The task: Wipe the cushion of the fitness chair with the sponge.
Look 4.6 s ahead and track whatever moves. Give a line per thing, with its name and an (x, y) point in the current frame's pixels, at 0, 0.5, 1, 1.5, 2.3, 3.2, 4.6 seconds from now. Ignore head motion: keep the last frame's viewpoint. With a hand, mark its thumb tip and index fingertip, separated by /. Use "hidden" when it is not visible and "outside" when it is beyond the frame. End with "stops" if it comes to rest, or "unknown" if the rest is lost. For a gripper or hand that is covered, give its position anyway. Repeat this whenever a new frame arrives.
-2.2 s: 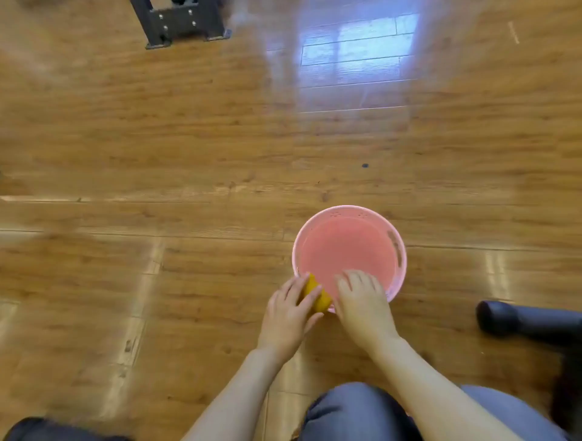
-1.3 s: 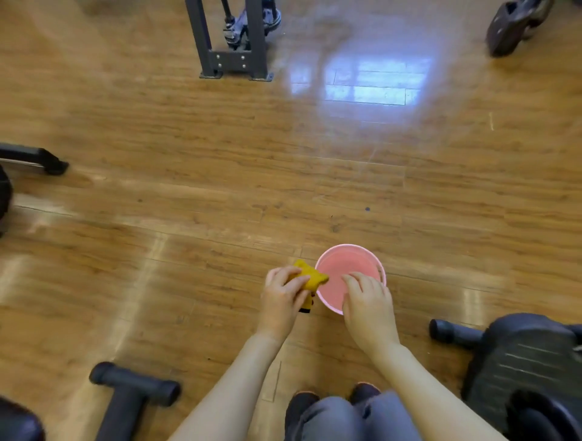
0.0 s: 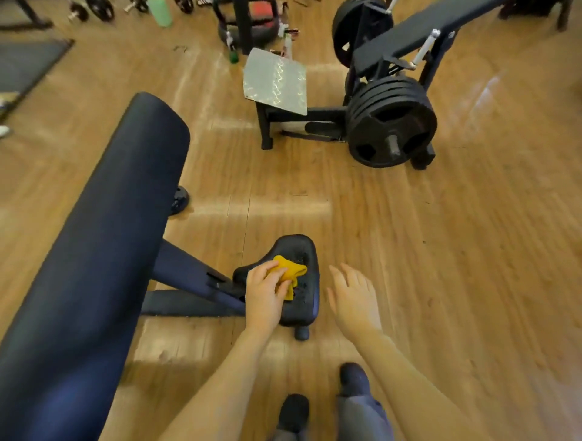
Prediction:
yellow sponge cloth: (289, 272) (264, 260) (256, 266) (259, 260) (247, 264) (255, 266) (265, 257)
left hand: (286, 282)/(283, 270) (265, 267)/(259, 260) (256, 272)/(251, 267) (261, 261)/(256, 257) (250, 264)/(244, 260) (261, 268)/(249, 263) (268, 258)/(260, 254)
right hand: (330, 303)/(335, 277) (304, 264)/(302, 244) (287, 272)/(283, 255) (278, 268)/(279, 254) stops

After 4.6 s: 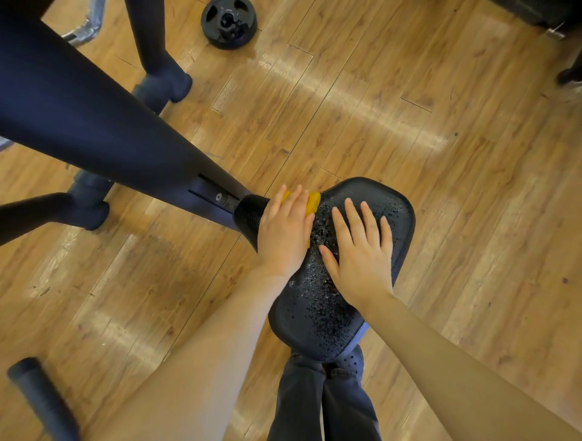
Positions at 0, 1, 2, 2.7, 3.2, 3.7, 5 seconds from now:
yellow sponge cloth: (309, 204) (321, 210) (330, 216) (324, 238) (359, 193) (361, 202) (340, 208)
left hand: (311, 211)/(302, 191) (321, 221)/(316, 201) (329, 231)/(328, 208) (325, 258)/(325, 231) (353, 204)/(357, 183) (352, 211)/(358, 188) (298, 217)/(304, 199)
right hand: (325, 241)/(341, 208) (333, 239)/(349, 210) (343, 247)/(360, 218) (350, 250)/(371, 221) (351, 252)/(380, 223) (352, 253)/(380, 224) (334, 221)/(346, 200)

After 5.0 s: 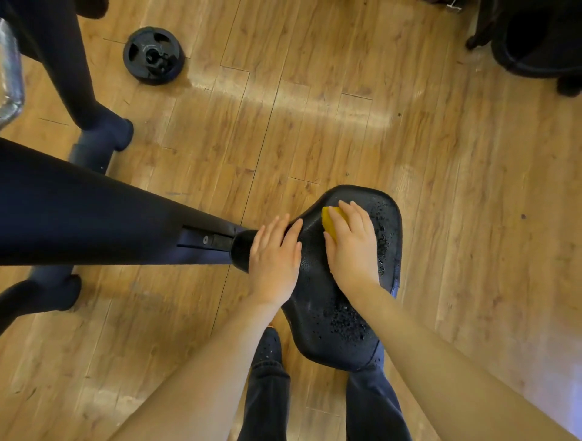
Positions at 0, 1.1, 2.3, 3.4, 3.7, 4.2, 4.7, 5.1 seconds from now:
yellow sponge cloth: (331, 220) (360, 228) (373, 241) (385, 232) (379, 237) (374, 249) (367, 307) (365, 268)
left hand: (296, 241)/(295, 221) (302, 241)/(300, 222) (302, 242)/(301, 222) (301, 243)/(301, 222) (303, 243)/(301, 223) (306, 253)/(309, 229) stops
right hand: (329, 234)/(334, 211) (357, 238)/(363, 221) (370, 253)/(378, 232) (382, 241)/(387, 222) (374, 248)/(378, 231) (369, 257)/(375, 240) (357, 312)/(370, 297) (362, 276)/(371, 263)

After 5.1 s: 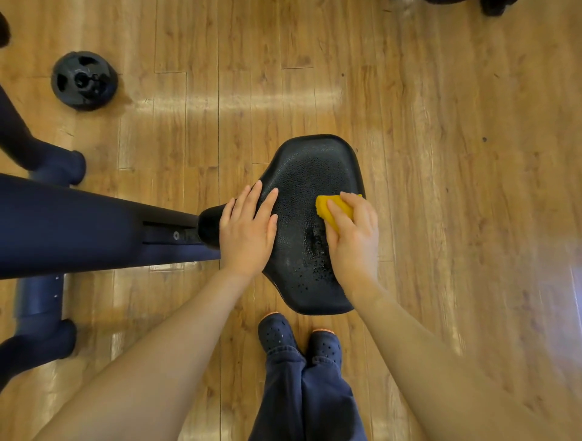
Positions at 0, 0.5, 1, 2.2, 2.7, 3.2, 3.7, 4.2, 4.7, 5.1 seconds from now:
yellow sponge cloth: (331, 209) (330, 223) (333, 247) (314, 219) (304, 222) (301, 272) (292, 273) (284, 270) (283, 274) (293, 276)
left hand: (270, 213)/(269, 190) (269, 219)/(267, 194) (270, 224)/(267, 198) (266, 233)/(266, 204) (257, 241)/(258, 212) (249, 244)/(252, 217) (239, 248)/(246, 220) (236, 247)/(246, 221) (239, 247)/(247, 220) (246, 249)/(247, 220)
right hand: (330, 218)/(335, 202) (324, 226)/(326, 214) (326, 255)/(326, 240) (311, 225)/(312, 211) (298, 226)/(300, 217) (300, 279)/(300, 264) (290, 276)/(289, 264) (276, 272)/(277, 265) (279, 275)/(278, 269) (286, 277)/(288, 268)

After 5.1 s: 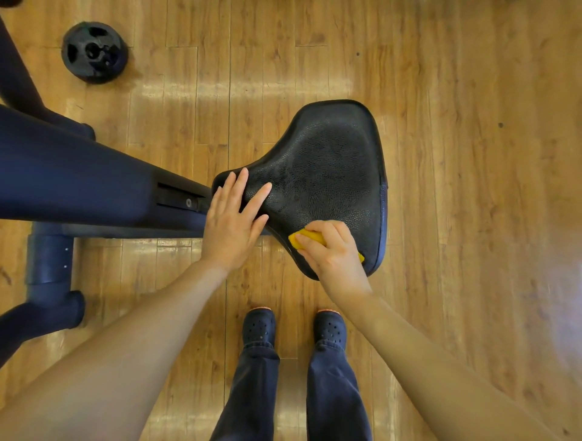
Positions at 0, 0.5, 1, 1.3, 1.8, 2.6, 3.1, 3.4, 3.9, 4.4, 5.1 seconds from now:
yellow sponge cloth: (308, 240) (316, 251) (328, 266) (343, 229) (341, 257) (363, 264) (390, 184) (345, 141) (340, 88) (273, 131) (252, 159)
left hand: (261, 213)/(263, 184) (263, 212)/(264, 183) (265, 210)/(264, 183) (279, 207)/(268, 179) (279, 207)/(268, 178) (290, 210)/(275, 177) (322, 199)/(297, 164) (290, 168)/(260, 144) (283, 171)/(250, 170) (279, 185)/(251, 192) (279, 181)/(253, 192)
right hand: (302, 241)/(303, 233) (311, 254)/(310, 242) (324, 272)/(325, 255) (339, 230)/(342, 214) (340, 258)/(342, 244) (360, 261)/(359, 247) (378, 197)/(384, 190) (336, 146)/(327, 136) (336, 87)/(322, 86) (263, 130)/(248, 126) (255, 159)/(239, 162)

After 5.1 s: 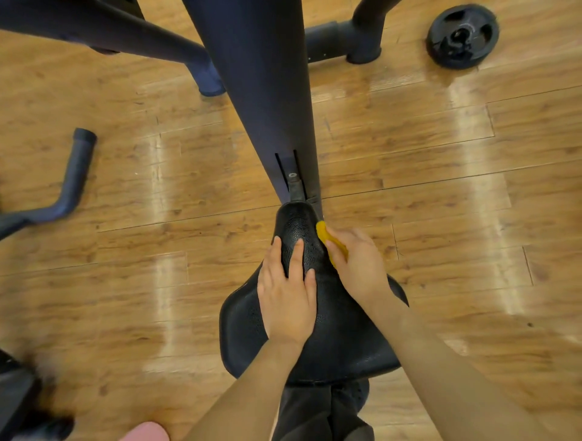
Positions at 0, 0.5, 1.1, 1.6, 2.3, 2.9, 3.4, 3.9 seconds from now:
yellow sponge cloth: (328, 237) (319, 221) (341, 249) (398, 291) (405, 313) (404, 345) (403, 348) (352, 384)
left hand: (307, 269)/(295, 243) (307, 270)/(295, 243) (308, 270)/(295, 243) (307, 271)/(295, 244) (307, 270)/(297, 242) (290, 332)/(287, 298) (326, 322)/(337, 293) (323, 328)/(336, 297)
right hand: (328, 241)/(325, 224) (318, 221)/(318, 203) (340, 245)/(336, 228) (393, 295)/(393, 277) (403, 316)/(407, 294) (402, 348)/(417, 329) (399, 353)/(418, 338) (348, 385)/(376, 379)

